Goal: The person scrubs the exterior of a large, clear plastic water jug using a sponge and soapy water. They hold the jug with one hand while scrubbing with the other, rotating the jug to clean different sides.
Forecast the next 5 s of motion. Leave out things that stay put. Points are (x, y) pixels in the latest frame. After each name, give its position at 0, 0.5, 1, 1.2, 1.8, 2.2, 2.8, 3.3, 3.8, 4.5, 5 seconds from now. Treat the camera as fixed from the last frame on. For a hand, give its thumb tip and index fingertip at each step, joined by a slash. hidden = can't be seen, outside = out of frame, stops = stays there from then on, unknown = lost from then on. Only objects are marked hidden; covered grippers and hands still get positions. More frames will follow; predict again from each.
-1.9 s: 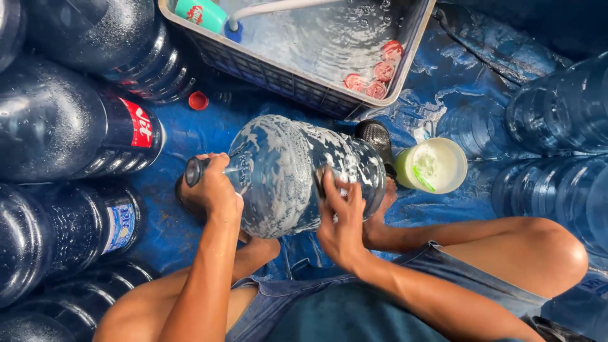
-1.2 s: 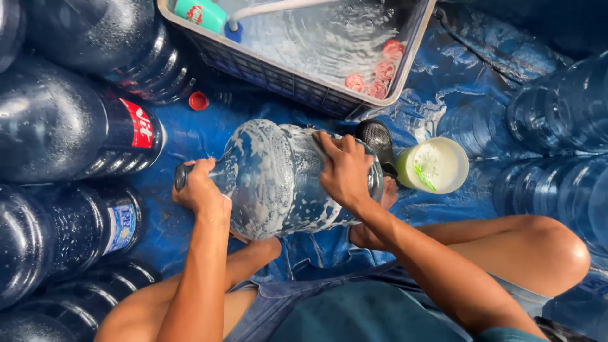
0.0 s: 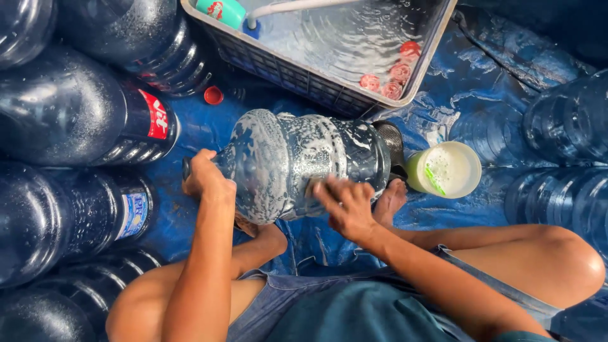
large clear soapy water jug: (299, 166) (299, 166) (297, 177) (293, 177) (292, 181) (293, 178) (288, 178) (290, 173) (288, 169) (285, 164) (291, 166)
small dark scrubbing sponge: (315, 188) (337, 130) (355, 158) (377, 174) (350, 157) (345, 146) (346, 196) (344, 142) (345, 187) (345, 172) (363, 192)
left hand: (212, 147)/(205, 160) (212, 148)/(202, 157) (212, 150)/(200, 152) (215, 152)/(199, 154) (211, 159)/(195, 162) (212, 156)/(198, 161) (204, 161)/(193, 171) (204, 155)/(195, 160) (202, 156)/(197, 170) (204, 153)/(195, 172) (209, 151)/(197, 167)
right hand: (323, 203)/(307, 192) (338, 166)/(329, 141) (354, 180)/(357, 156) (370, 187)/(375, 163) (349, 178)/(349, 155) (352, 162)/(354, 140) (344, 207)/(345, 182) (346, 171)/(340, 138) (343, 205)/(353, 185) (330, 188)/(343, 165) (356, 201)/(365, 182)

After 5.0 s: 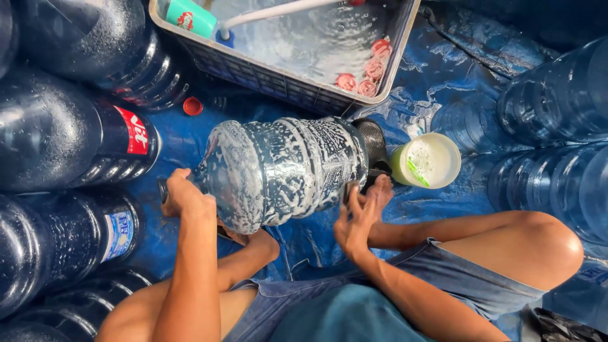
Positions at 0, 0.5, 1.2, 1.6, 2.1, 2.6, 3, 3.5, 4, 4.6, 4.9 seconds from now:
large clear soapy water jug: (275, 174) (281, 179) (278, 172) (272, 178) (270, 183) (268, 180) (269, 182) (265, 179) (261, 185) (252, 191) (252, 189)
small dark scrubbing sponge: (351, 193) (333, 141) (427, 168) (335, 190) (326, 173) (341, 153) (323, 157) (343, 151) (324, 156) (321, 162) (319, 153)
left hand: (190, 166)/(180, 183) (196, 165)/(183, 172) (200, 148)/(178, 148) (190, 155)/(173, 162) (182, 157)/(167, 165) (181, 159)/(164, 164) (191, 163)/(170, 162) (194, 177)/(167, 161) (192, 158)/(170, 160) (170, 170)/(152, 178) (170, 169)/(149, 175)
right hand: (344, 202)/(351, 183) (341, 162)/(335, 141) (423, 172)/(424, 165) (332, 200)/(340, 178) (330, 181)/(324, 159) (337, 178)/(331, 159) (334, 174)/(326, 152) (339, 171)/(338, 150) (324, 162)/(328, 151) (324, 188)/(320, 167) (325, 176)/(316, 155)

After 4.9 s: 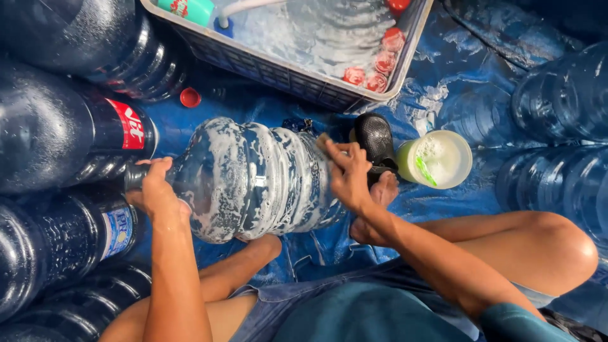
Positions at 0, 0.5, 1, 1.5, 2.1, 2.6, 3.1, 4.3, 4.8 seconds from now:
large clear soapy water jug: (254, 180) (253, 168) (251, 170) (261, 168) (268, 166) (254, 168) (260, 169) (263, 182) (267, 179)
small dark scrubbing sponge: (324, 143) (314, 163) (331, 151) (440, 148) (336, 181) (311, 133) (328, 164) (334, 153) (319, 144)
left hand: (168, 157)/(147, 163) (166, 151)/(143, 174) (163, 152)/(139, 181) (174, 153)/(151, 159) (178, 142)/(155, 148) (164, 152)/(147, 158) (169, 152)/(149, 162) (190, 155)/(166, 150) (197, 157)/(174, 151)
right hand: (328, 168)/(321, 146) (326, 178)/(316, 160) (326, 185)/(317, 163) (429, 158)/(439, 141) (346, 189)/(350, 171) (319, 157)/(307, 136) (330, 175)/(322, 157) (337, 174)/(332, 152) (329, 164)/(321, 143)

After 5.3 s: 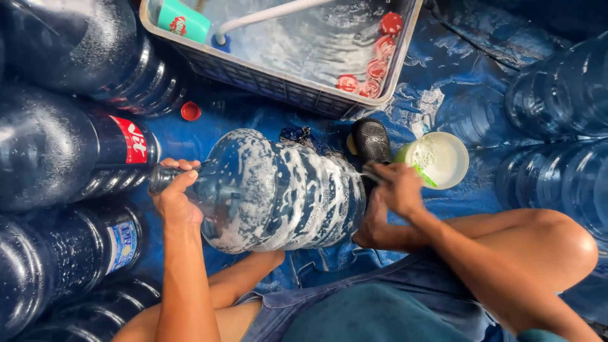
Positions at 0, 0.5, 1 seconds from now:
large clear soapy water jug: (272, 192) (267, 176) (268, 184)
small dark scrubbing sponge: (373, 172) (423, 163) (306, 142)
left hand: (200, 176)/(176, 167) (196, 161)/(169, 151) (193, 161)/(171, 163)
right hand: (382, 180)/(374, 160) (426, 171)/(426, 161) (319, 159)/(308, 139)

